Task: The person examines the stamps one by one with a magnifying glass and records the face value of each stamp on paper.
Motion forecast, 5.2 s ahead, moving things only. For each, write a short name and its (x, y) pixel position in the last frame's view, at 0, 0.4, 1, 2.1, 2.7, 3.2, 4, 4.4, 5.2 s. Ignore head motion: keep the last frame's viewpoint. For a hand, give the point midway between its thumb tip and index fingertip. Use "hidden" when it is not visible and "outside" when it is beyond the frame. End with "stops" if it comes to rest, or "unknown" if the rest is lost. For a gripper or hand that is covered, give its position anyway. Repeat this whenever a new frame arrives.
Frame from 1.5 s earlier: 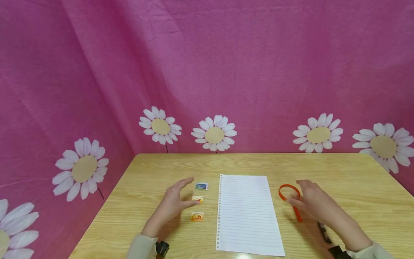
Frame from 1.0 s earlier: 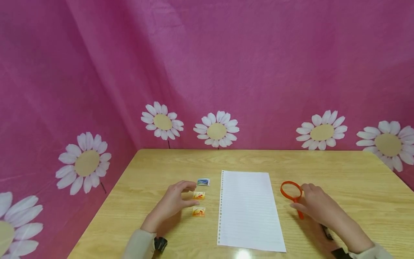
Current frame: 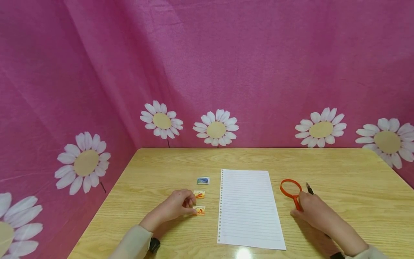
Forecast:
orange magnifying glass: (294, 196) (294, 196) (294, 196) (296, 194) (298, 195) (298, 193) (294, 193) (290, 193) (280, 198)
right hand: (293, 205) (294, 205) (296, 201) (303, 200) (307, 202) (307, 201) (302, 201) (299, 201) (290, 204)

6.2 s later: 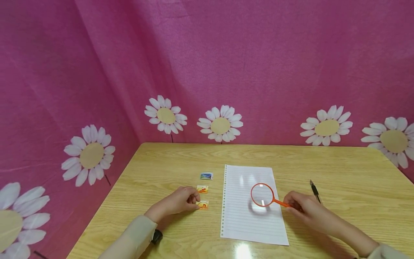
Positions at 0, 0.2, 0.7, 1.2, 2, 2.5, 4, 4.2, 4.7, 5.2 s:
orange magnifying glass: (272, 199) (268, 200) (262, 203) (253, 205) (243, 208) (237, 208) (223, 207) (222, 207) (218, 207) (217, 207)
right hand: (284, 204) (280, 205) (273, 206) (265, 207) (255, 209) (249, 208) (237, 205) (236, 205) (232, 206) (232, 205)

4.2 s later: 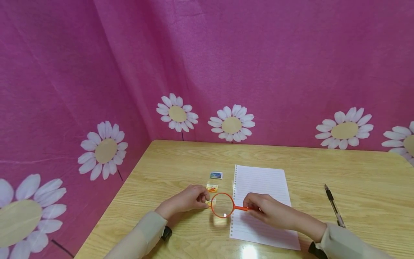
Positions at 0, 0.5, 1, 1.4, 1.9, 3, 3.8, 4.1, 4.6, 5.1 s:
orange magnifying glass: (232, 207) (228, 207) (228, 208) (228, 207) (228, 208) (238, 206) (250, 207) (255, 207) (263, 208) (272, 208)
right hand: (246, 207) (243, 207) (242, 207) (243, 206) (243, 207) (253, 207) (262, 208) (267, 209) (276, 211) (285, 211)

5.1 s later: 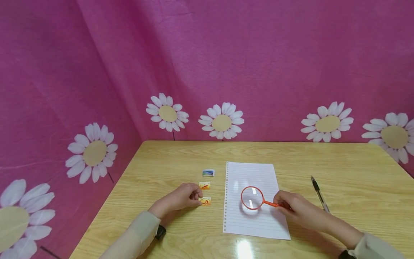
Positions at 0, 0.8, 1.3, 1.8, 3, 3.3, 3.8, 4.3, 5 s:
orange magnifying glass: (262, 201) (280, 202) (289, 202) (297, 203) (305, 196) (306, 194) (305, 193) (302, 193) (299, 195)
right hand: (274, 204) (292, 205) (300, 206) (309, 208) (313, 204) (312, 201) (311, 199) (306, 203) (303, 209)

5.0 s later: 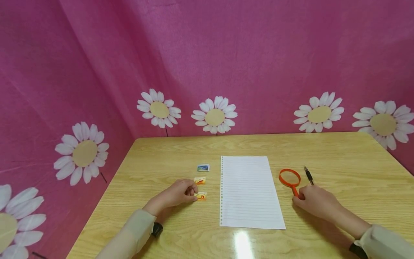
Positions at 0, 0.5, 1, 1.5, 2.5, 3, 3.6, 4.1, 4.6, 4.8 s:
black ballpoint pen: (316, 190) (316, 190) (316, 190) (316, 190) (316, 190) (316, 190) (317, 190) (321, 190) stops
left hand: (200, 193) (200, 193) (202, 193) (210, 195) (223, 205) (224, 209) (225, 214) stops
right hand: (297, 199) (296, 199) (294, 198) (293, 191) (306, 177) (308, 173) (306, 175) (309, 171) (310, 166) (310, 167)

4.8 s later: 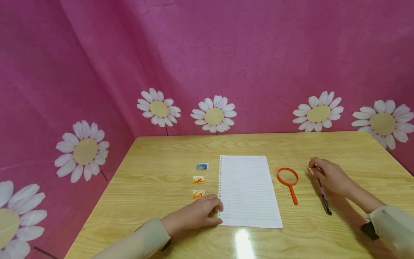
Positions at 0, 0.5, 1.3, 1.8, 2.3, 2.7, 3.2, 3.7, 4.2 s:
black ballpoint pen: (322, 189) (323, 190) (331, 161) (313, 176) (293, 175) (279, 174) (266, 173) (250, 174) (246, 174)
right hand: (309, 166) (318, 174) (300, 162) (286, 174) (271, 173) (259, 174) (247, 175) (235, 177) (233, 179)

